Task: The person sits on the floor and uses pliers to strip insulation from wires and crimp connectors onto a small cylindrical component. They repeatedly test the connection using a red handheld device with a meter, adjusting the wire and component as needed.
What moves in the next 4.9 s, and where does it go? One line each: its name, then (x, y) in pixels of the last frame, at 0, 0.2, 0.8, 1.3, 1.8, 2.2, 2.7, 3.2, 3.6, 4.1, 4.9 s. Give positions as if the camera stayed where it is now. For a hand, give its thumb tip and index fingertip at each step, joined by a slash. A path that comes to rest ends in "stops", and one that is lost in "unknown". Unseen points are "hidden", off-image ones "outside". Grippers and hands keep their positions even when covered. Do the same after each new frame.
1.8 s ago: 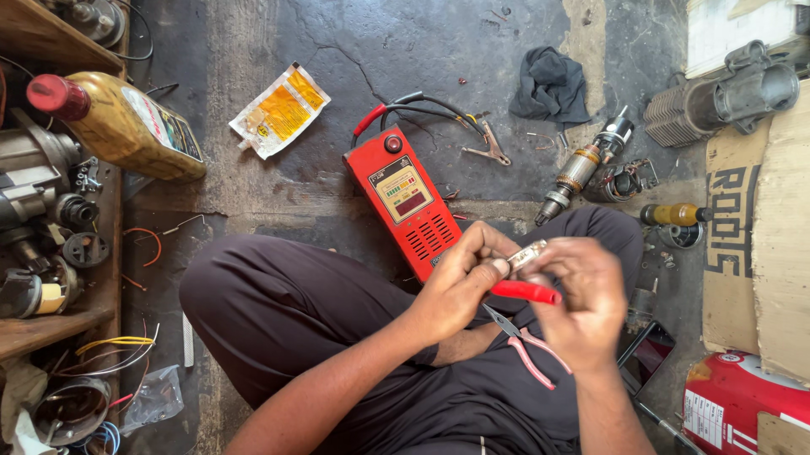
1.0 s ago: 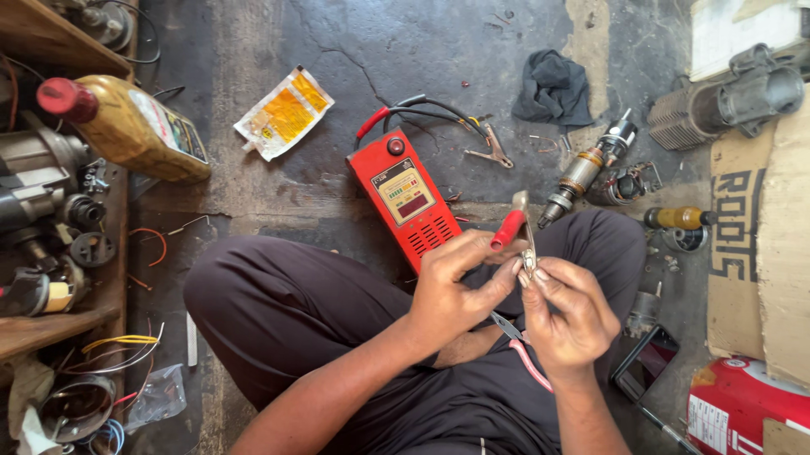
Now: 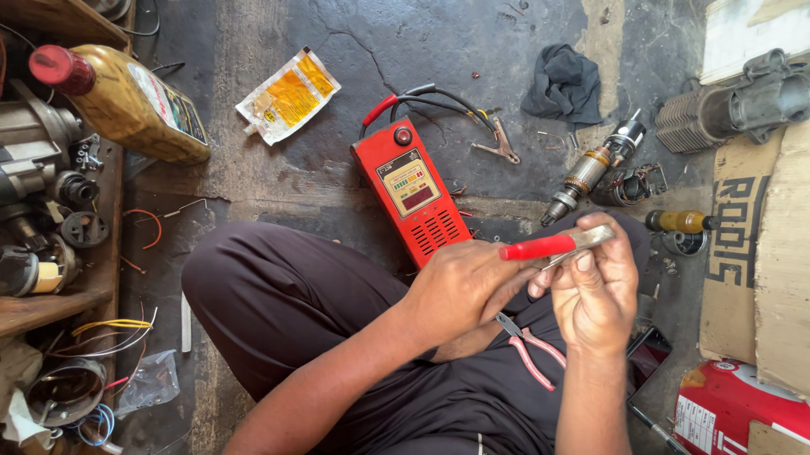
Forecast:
red-handled battery clamp: (559, 245) (555, 245) (540, 254) (538, 252) (549, 232) (474, 268) (480, 226) (473, 193) (485, 208) (483, 217) (481, 215)
pink-handled needle-nose pliers: (521, 337) (521, 337) (521, 337) (521, 337) (521, 337) (519, 337) (522, 311) (566, 193) (537, 212) (544, 213) (544, 214)
left hand: (528, 281)/(536, 251) (531, 288)/(527, 258) (515, 297)/(536, 273) (518, 295)/(528, 272) (506, 266)/(509, 222) (480, 239)/(513, 221) (465, 201)/(502, 178) (462, 191)/(482, 156) (474, 203)/(488, 165) (470, 204)/(491, 178) (459, 195)/(472, 187)
right hand: (588, 255)/(584, 223) (581, 258)/(591, 233) (567, 259)/(573, 235) (567, 257)/(569, 230) (573, 256)/(579, 232) (535, 324)/(558, 307) (549, 334)/(548, 321) (583, 221)/(575, 194) (541, 235)/(540, 208) (567, 239)/(554, 208) (567, 240)/(563, 208)

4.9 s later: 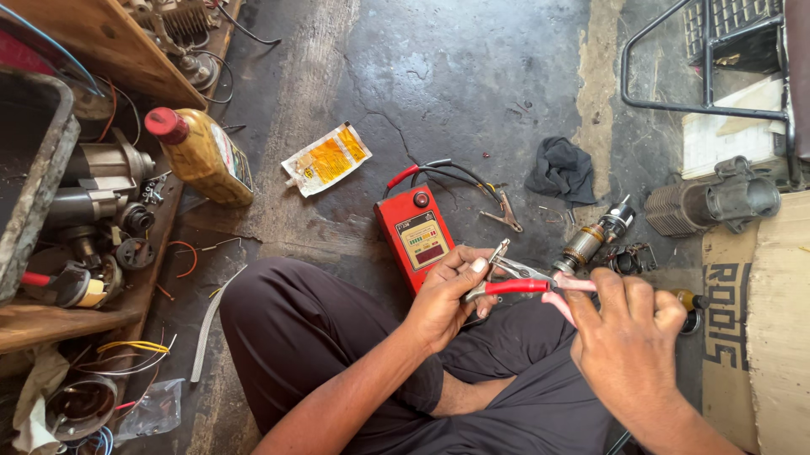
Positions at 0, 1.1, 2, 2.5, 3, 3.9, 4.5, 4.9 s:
pink-handled needle-nose pliers: (554, 284) (543, 286) (545, 280) (545, 291) (542, 298) (524, 357) (506, 326) (503, 326)
right hand: (575, 311)/(571, 282) (564, 312)/(573, 301) (558, 287)/(575, 268) (582, 312)/(574, 277) (563, 332)/(570, 325) (555, 429)/(508, 361) (514, 383)/(486, 351) (510, 389)/(484, 353)

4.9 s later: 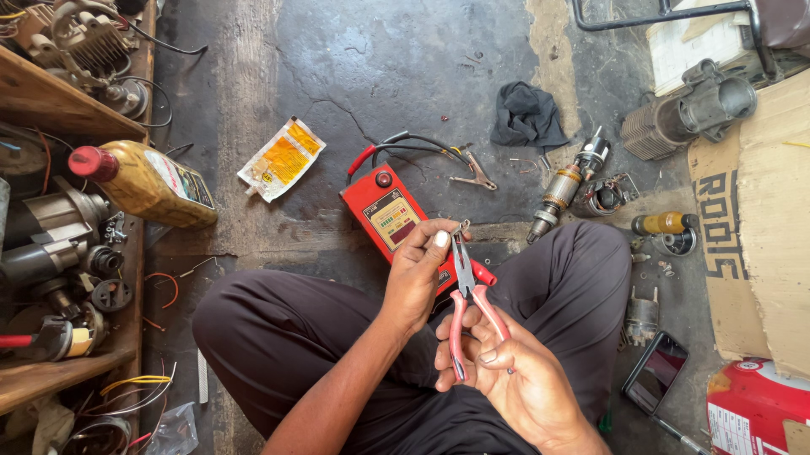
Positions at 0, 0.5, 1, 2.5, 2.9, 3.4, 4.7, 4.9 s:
right hand: (491, 355)/(462, 322) (491, 356)/(453, 325) (495, 351)/(474, 324) (500, 328)/(470, 317) (487, 332)/(482, 319) (496, 341)/(473, 296) (497, 325)/(466, 303) (511, 328)/(470, 305)

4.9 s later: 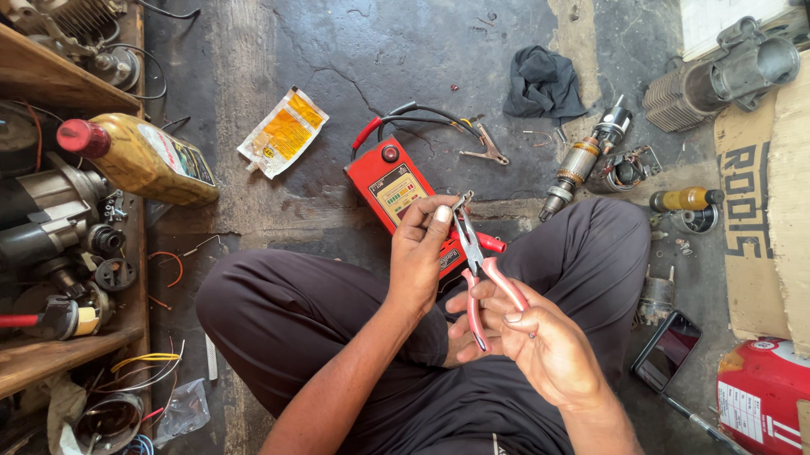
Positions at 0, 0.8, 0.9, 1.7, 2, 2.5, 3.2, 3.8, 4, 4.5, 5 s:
right hand: (518, 313)/(475, 288) (493, 317)/(502, 281) (499, 311)/(505, 263) (517, 309)/(475, 259) (511, 301)/(471, 286) (491, 320)/(494, 268) (514, 308)/(467, 281) (490, 323)/(497, 271) (497, 325)/(483, 267) (506, 310)/(474, 258) (496, 320)/(494, 275)

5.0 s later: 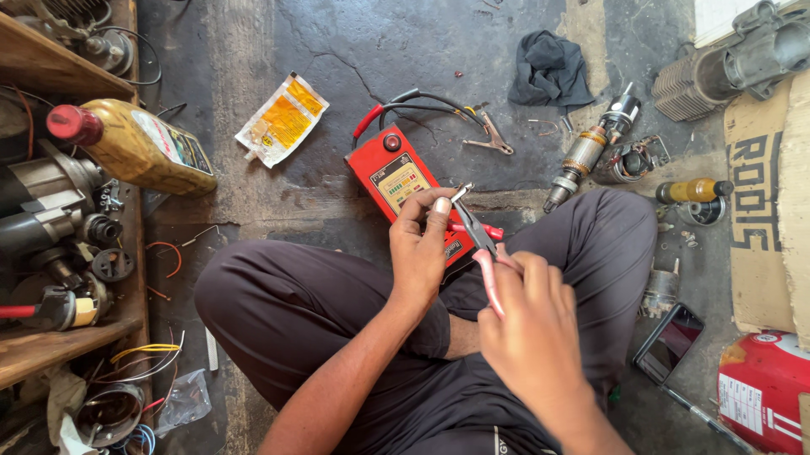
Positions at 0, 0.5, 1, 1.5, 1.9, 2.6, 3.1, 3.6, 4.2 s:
pink-handled needle-nose pliers: (489, 255) (490, 260) (481, 258) (484, 262) (479, 257) (484, 259) (484, 259) (492, 257) (528, 243)
left hand: (444, 201)/(454, 195) (441, 200)/(451, 194) (444, 201)/(454, 194) (439, 198)/(450, 192) (443, 200)/(451, 193) (443, 202)/(453, 196) (443, 202)/(453, 196) (445, 204)/(454, 198) (459, 217)/(459, 225)
right hand: (497, 312)/(497, 267) (500, 310)/(477, 262) (482, 300)/(466, 283) (494, 320)/(474, 265) (498, 306)/(474, 285) (495, 306)/(473, 269) (492, 306)/(475, 288) (497, 301)/(500, 267) (549, 257)/(547, 236)

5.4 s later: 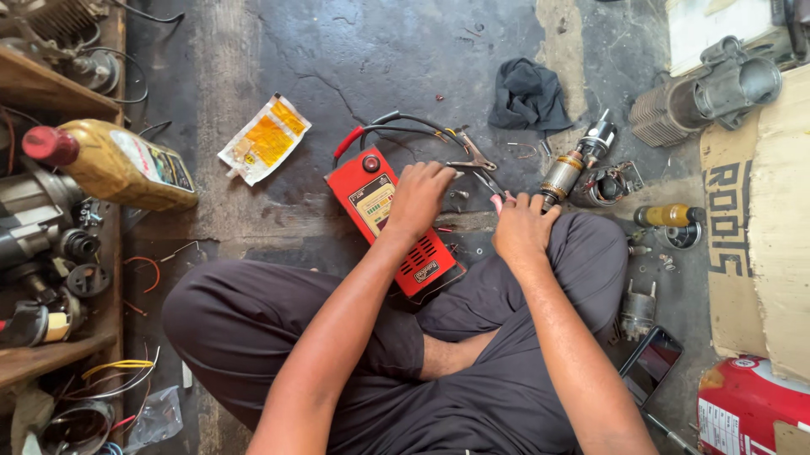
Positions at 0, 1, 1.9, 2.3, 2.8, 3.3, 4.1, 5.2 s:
red-handled battery clamp: hidden (461, 214) (494, 260) (510, 231) (518, 223) (501, 247) (389, 212) (398, 234)
left hand: (448, 181)/(454, 173) (447, 195)/(462, 194) (481, 239)/(484, 252) (460, 183)/(449, 181) (444, 182)/(447, 176) (464, 271)/(484, 212) (403, 215)/(397, 204) (422, 247)/(437, 222)
right hand: (504, 224)/(513, 207) (489, 203)/(488, 192) (498, 237)/(492, 230) (539, 214)/(533, 211) (545, 212)/(539, 198) (521, 235)/(516, 226) (469, 202)/(468, 191) (494, 283)/(486, 265)

